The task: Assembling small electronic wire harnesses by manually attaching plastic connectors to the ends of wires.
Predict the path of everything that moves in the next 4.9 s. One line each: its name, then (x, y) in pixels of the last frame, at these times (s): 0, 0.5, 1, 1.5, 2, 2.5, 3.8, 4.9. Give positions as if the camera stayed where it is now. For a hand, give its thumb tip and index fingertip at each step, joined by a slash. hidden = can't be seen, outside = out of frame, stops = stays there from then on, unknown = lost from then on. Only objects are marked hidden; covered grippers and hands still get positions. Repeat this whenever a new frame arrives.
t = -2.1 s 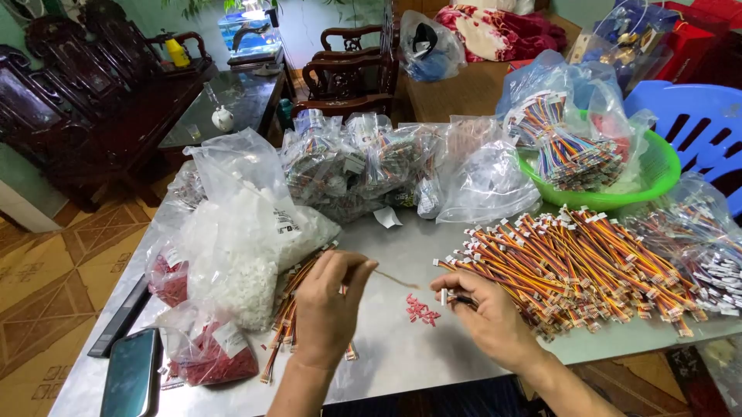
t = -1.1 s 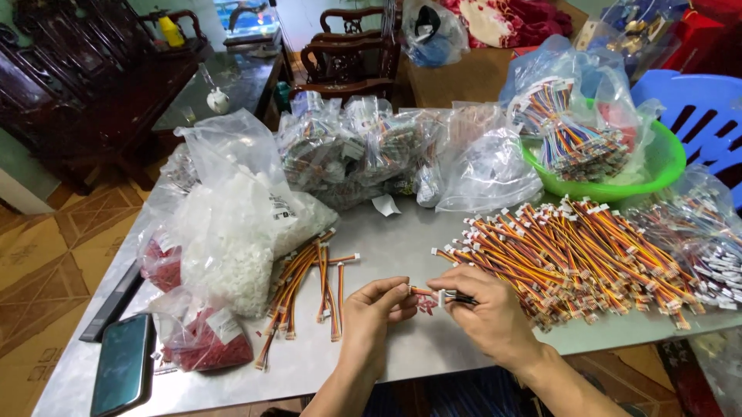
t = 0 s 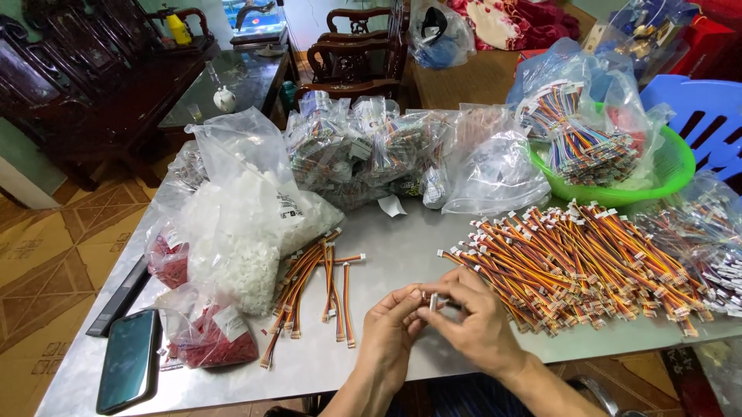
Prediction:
small black insertion tool with white head: (445, 303) (434, 296) (443, 298) (452, 301) (459, 287) (481, 279) hidden (445, 304)
orange-red wire harness with white connectors: (446, 293) (454, 296) (469, 271) hidden hidden hidden hidden hidden
orange-red wire harness with white connectors: (347, 305) (347, 305) (352, 297) (357, 290) (361, 283) (423, 274) (463, 286) hidden
left hand: (422, 295)/(420, 289) (426, 296)/(425, 289) (384, 277)/(376, 261) (368, 284)/(362, 284) (364, 277)/(371, 271) (392, 269)/(393, 265) (425, 293)/(424, 288) (339, 249)/(342, 239)
right hand: (420, 314)/(420, 285) (434, 295)/(449, 313) (468, 272)/(478, 273) (444, 307)/(441, 305) (459, 292)/(444, 289) (454, 284)/(449, 264) (433, 294)/(444, 311) (449, 309)/(444, 304)

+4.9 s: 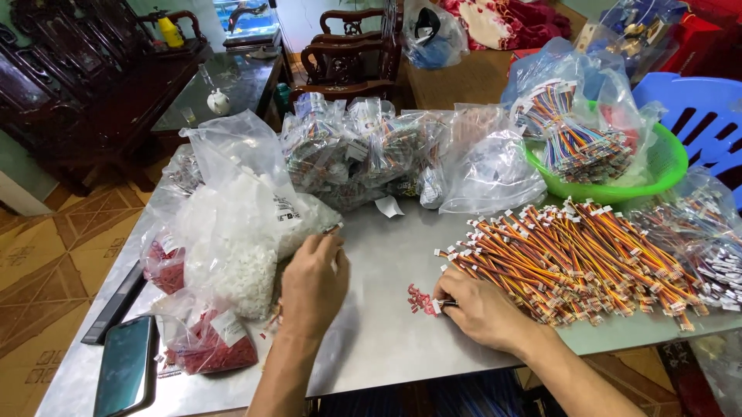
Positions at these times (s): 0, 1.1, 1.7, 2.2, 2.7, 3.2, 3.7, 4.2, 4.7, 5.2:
small black insertion tool with white head: (444, 303) (472, 278) (450, 297) (447, 293) (450, 293) (447, 294) (465, 282) (480, 272) (442, 300) (446, 309)
orange-red wire harness with white connectors: (313, 257) (386, 244) (446, 289) (447, 287) (446, 288) (450, 287) (454, 289) (477, 307) hidden hidden
orange-red wire harness with white connectors: hidden hidden (322, 315) (322, 315) (322, 315) (322, 315) (322, 315) (333, 301) (343, 288) (364, 269)
left hand: (338, 251)/(340, 240) (348, 253)/(349, 241) (420, 291)/(419, 285) (418, 292)/(418, 288) (420, 291)/(419, 286) (420, 291)/(417, 285) (424, 288)/(421, 286) (333, 278)/(328, 277) (353, 288)/(353, 279) (342, 262)/(353, 248)
right hand: (448, 309)/(444, 304) (464, 281)/(446, 264) (427, 295)/(420, 286) (423, 295)/(418, 284) (422, 300)/(423, 289) (440, 293)/(447, 306) (430, 290)/(442, 303) (467, 277)/(476, 275) (445, 304)/(431, 297) (449, 314)/(439, 309)

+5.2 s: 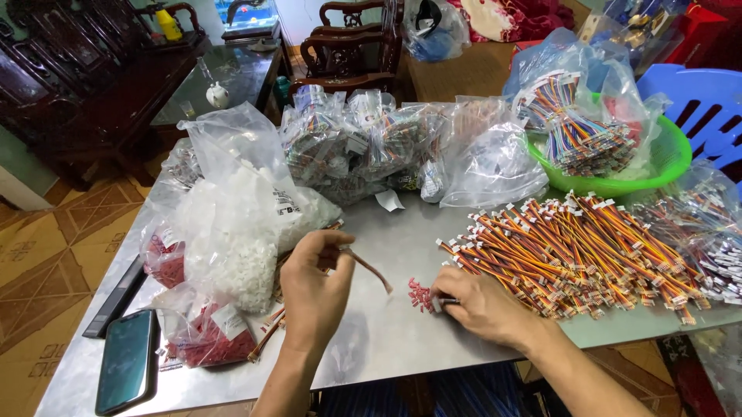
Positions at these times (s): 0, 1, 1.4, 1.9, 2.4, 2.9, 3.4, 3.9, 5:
small black insertion tool with white head: (445, 302) (455, 284) (442, 290) (441, 290) (431, 287) (434, 285) (452, 271) (492, 249) (458, 282)
orange-red wire harness with white connectors: (363, 263) (417, 260) (443, 278) (445, 281) (452, 284) (453, 284) (439, 265) (475, 300) hidden
left hand: (341, 256)/(352, 242) (384, 266)/(384, 258) (411, 280)/(411, 274) (415, 284)/(416, 277) (421, 284)/(422, 280) (420, 284)/(420, 278) (412, 276)/(412, 270) (327, 260)/(327, 249) (392, 265)/(394, 255)
right hand: (448, 308)/(439, 302) (450, 288)/(428, 272) (440, 289)/(423, 274) (419, 300)/(410, 271) (434, 284)/(449, 299) (432, 284)/(446, 299) (429, 291)/(441, 248) (482, 262)/(483, 252) (435, 282)/(427, 270)

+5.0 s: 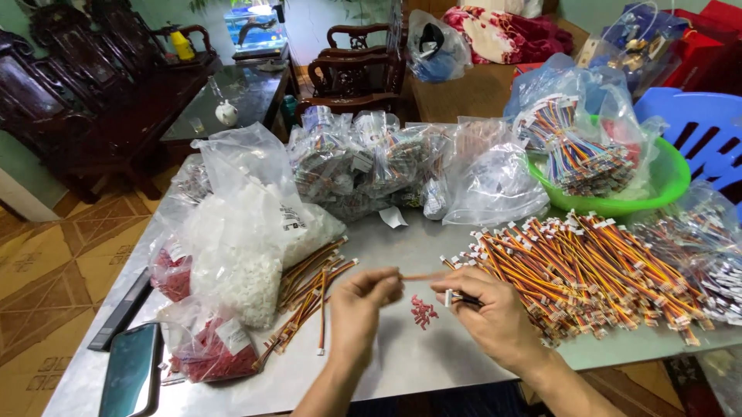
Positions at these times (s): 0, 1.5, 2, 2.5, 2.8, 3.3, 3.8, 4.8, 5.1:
small black insertion tool with white head: (461, 299) hidden (454, 288) (468, 290) (440, 314) (440, 324) (466, 286) (471, 304) (442, 319)
orange-red wire harness with white connectors: (422, 277) (464, 295) (443, 290) (487, 326) hidden hidden hidden hidden hidden
orange-red wire harness with white connectors: (322, 310) (322, 310) (322, 310) (342, 295) (353, 287) (358, 310) (365, 308) (421, 287) (459, 286)
left hand: (396, 281)/(398, 271) (420, 301)/(421, 294) (410, 288)/(411, 284) (329, 278)/(326, 270) (374, 285)/(375, 270) (331, 341)/(329, 328) (333, 335)/(331, 333) (392, 296)/(390, 287) (410, 304)/(411, 297)
right hand: (439, 299)/(430, 286) (427, 302)/(437, 313) (443, 295)/(455, 295) (465, 302)/(454, 294) (438, 321)/(432, 320) (438, 314)/(436, 318) (460, 288)/(451, 285) (456, 301)/(451, 284) (442, 315)/(421, 300)

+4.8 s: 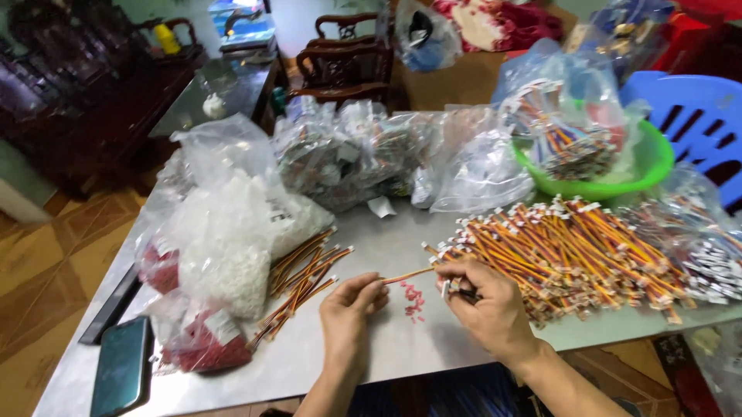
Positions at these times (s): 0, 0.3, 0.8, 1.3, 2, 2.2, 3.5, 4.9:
small black insertion tool with white head: (457, 290) (428, 306) (424, 308) (416, 296) (478, 261) (444, 278) (360, 293) (427, 298)
orange-red wire harness with white connectors: (408, 275) (446, 273) (434, 291) (440, 293) (462, 290) hidden hidden hidden
orange-red wire harness with white connectors: hidden hidden hidden hidden hidden hidden (283, 224) (428, 286)
left hand: (380, 285)/(378, 276) (398, 292)/(399, 285) (403, 296)/(405, 291) (409, 298)/(407, 292) (333, 284)/(330, 275) (337, 282)/(333, 277) (261, 239)/(256, 223) (404, 291)/(405, 282)
right hand: (441, 288)/(437, 271) (428, 302)/(407, 288) (413, 303)/(397, 290) (418, 296)/(432, 308) (469, 270)/(478, 263) (443, 286)/(434, 282) (361, 303)/(351, 299) (423, 297)/(408, 286)

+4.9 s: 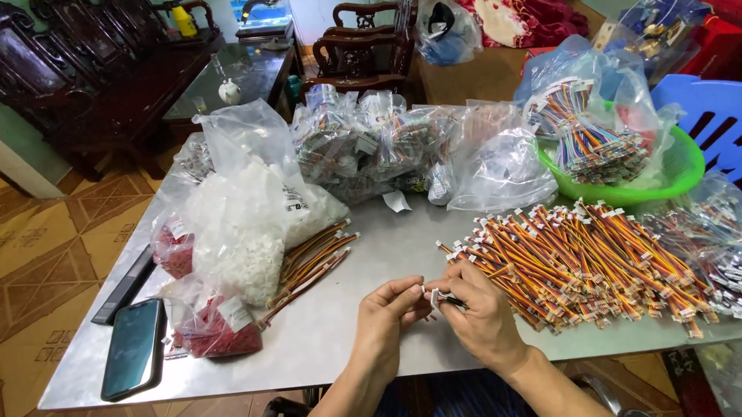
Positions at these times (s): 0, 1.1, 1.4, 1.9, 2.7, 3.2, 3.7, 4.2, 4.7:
small black insertion tool with white head: (445, 299) (487, 269) (498, 262) (443, 319) (446, 311) (454, 305) (454, 310) (448, 309) (438, 299)
orange-red wire harness with white connectors: (448, 287) (443, 282) (475, 287) (475, 287) hidden hidden hidden hidden hidden
orange-red wire harness with white connectors: hidden hidden hidden hidden (316, 243) (346, 230) (444, 275) (449, 293) (456, 294)
left hand: (420, 290)/(421, 282) (416, 283)/(418, 277) (351, 268)/(348, 250) (348, 272)/(344, 255) (359, 248)/(354, 252) (361, 249)/(368, 236) (406, 292)/(409, 284) (423, 299)/(422, 290) (421, 299)/(422, 291)
right hand: (441, 297)/(426, 285) (433, 290)/(445, 286) (489, 270)/(499, 270) (444, 321)/(435, 318) (457, 317)/(432, 304) (450, 307)/(439, 303) (454, 309)/(432, 286) (434, 305)/(426, 296) (439, 299)/(449, 311)

